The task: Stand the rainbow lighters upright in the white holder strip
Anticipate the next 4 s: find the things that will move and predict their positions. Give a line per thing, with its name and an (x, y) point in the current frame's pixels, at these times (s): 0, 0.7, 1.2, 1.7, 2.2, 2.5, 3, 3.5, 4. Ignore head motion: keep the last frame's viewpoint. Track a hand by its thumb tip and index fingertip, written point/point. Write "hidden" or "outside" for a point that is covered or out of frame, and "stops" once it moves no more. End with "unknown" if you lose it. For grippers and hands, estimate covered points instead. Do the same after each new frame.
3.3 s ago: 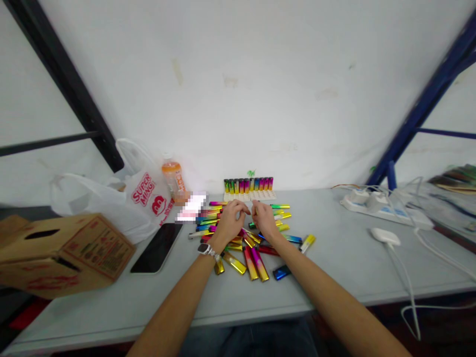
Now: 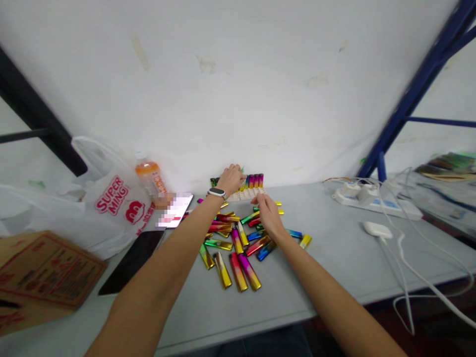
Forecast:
red and gold lighter: hidden hidden hidden hidden hidden (226, 214) (232, 201) (248, 209) (242, 213)
pile of rainbow lighters: (238, 241) (238, 241) (232, 233) (225, 228) (229, 231) stops
left hand: (244, 179)/(245, 181) (235, 190)/(240, 181) (274, 253)/(268, 226) (262, 244)/(256, 223) (231, 215)/(237, 211) (204, 208)/(211, 207) (210, 210)/(216, 209) (234, 208)/(239, 209) (235, 213)/(240, 214)
right hand: (259, 193)/(253, 205) (243, 201)/(242, 208) (268, 227)/(269, 214) (260, 208)/(263, 200) (249, 210)/(248, 207) (224, 220)/(223, 216) (230, 206)/(230, 207) (247, 204)/(248, 216) (243, 204)/(245, 220)

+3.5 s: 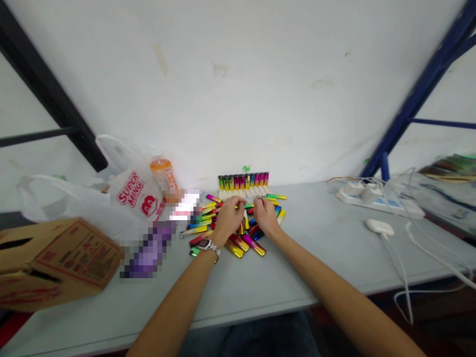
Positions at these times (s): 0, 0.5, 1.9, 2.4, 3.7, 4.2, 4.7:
red and gold lighter: (256, 204) (251, 208) (256, 196) (255, 179) stops
green and gold lighter: hidden hidden hidden hidden (250, 207) (246, 191) (248, 195)
left hand: (243, 204)/(247, 205) (243, 209)/(247, 209) (258, 198)/(257, 195) (255, 178)/(260, 177) (240, 187)/(249, 183) (225, 202)/(233, 201) (235, 206)/(242, 207)
right hand: (255, 200)/(256, 211) (251, 200)/(253, 214) (262, 191)/(257, 199) (278, 185)/(271, 194) (253, 208)/(249, 206) (243, 196)/(244, 197) unknown

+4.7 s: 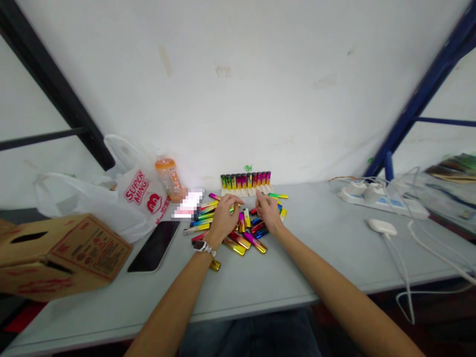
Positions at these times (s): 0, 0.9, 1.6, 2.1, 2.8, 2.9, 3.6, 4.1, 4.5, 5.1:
green and gold lighter: (249, 193) (254, 200) (255, 204) (257, 196) (261, 180) stops
green and gold lighter: hidden hidden hidden hidden (271, 199) (271, 199) (269, 199) (261, 194) (258, 198) (260, 206)
left hand: (236, 204)/(244, 205) (238, 193)/(246, 193) (244, 201)/(250, 201) (258, 195)/(258, 192) (262, 177)/(265, 177) (262, 177)/(265, 178) (256, 178)/(262, 177) (245, 201)/(251, 200) (236, 203)/(243, 204) (240, 206)/(246, 209)

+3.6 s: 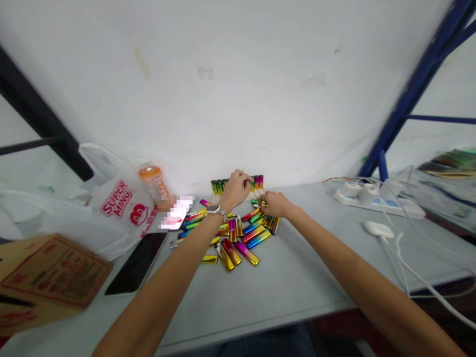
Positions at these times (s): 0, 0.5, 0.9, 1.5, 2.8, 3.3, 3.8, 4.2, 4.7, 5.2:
green and gold lighter: (261, 204) (253, 200) (247, 207) (251, 214) hidden (255, 198) (258, 182) stops
left hand: (247, 184)/(253, 182) (235, 209)/(242, 208) (225, 212)/(232, 212) (230, 214)/(237, 217) (237, 213)/(240, 210) (254, 196)/(253, 193) (260, 179)/(263, 178) (259, 179)/(262, 180) (241, 187)/(250, 183) (231, 211)/(237, 209)
right hand: (262, 207)/(260, 205) (251, 202)/(251, 201) (245, 199)/(249, 202) (249, 204)/(253, 220) unknown

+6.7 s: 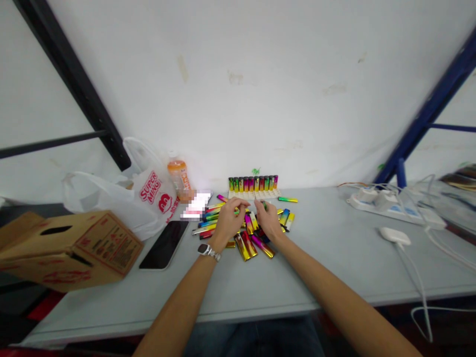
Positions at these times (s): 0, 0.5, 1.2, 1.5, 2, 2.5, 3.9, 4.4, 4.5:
green and gold lighter: (261, 206) (257, 210) (246, 201) (240, 189) (241, 185) stops
left hand: (244, 206)/(250, 207) (245, 207)/(253, 206) (245, 196)/(244, 193) (241, 186)/(243, 183) (242, 183)/(244, 182) (238, 184)/(245, 182) (243, 207)/(249, 208) stops
right hand: (257, 201)/(259, 213) (257, 203)/(258, 213) (259, 197)/(254, 202) (259, 197)/(254, 204) (261, 196)/(255, 204) (258, 201)/(258, 209) (262, 196)/(262, 209) (262, 199)/(265, 214) (261, 199)/(265, 214)

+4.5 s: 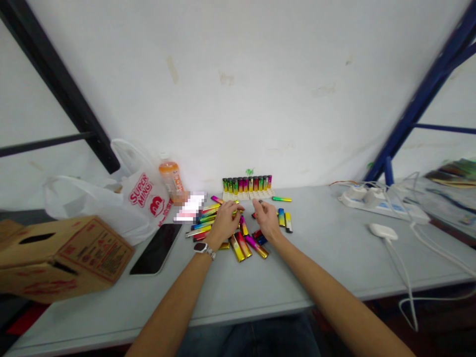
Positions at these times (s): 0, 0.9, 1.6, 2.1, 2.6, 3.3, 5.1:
rainbow metallic lighter: (256, 209) (250, 201) (241, 186) stops
red and gold lighter: hidden (256, 212) (256, 212) (258, 212) (251, 210) (249, 206) (252, 203)
left hand: (239, 211)/(245, 212) (252, 199)/(251, 196) (241, 183)/(246, 185) (238, 187)/(246, 183) (235, 195)/(241, 190) (238, 205)/(243, 204) (253, 200)/(253, 197)
right hand: (255, 200)/(258, 215) (258, 196)/(251, 201) (268, 191)/(259, 198) (260, 213)/(256, 210) (255, 212)/(251, 209) (249, 201)/(250, 212) (258, 196)/(253, 199)

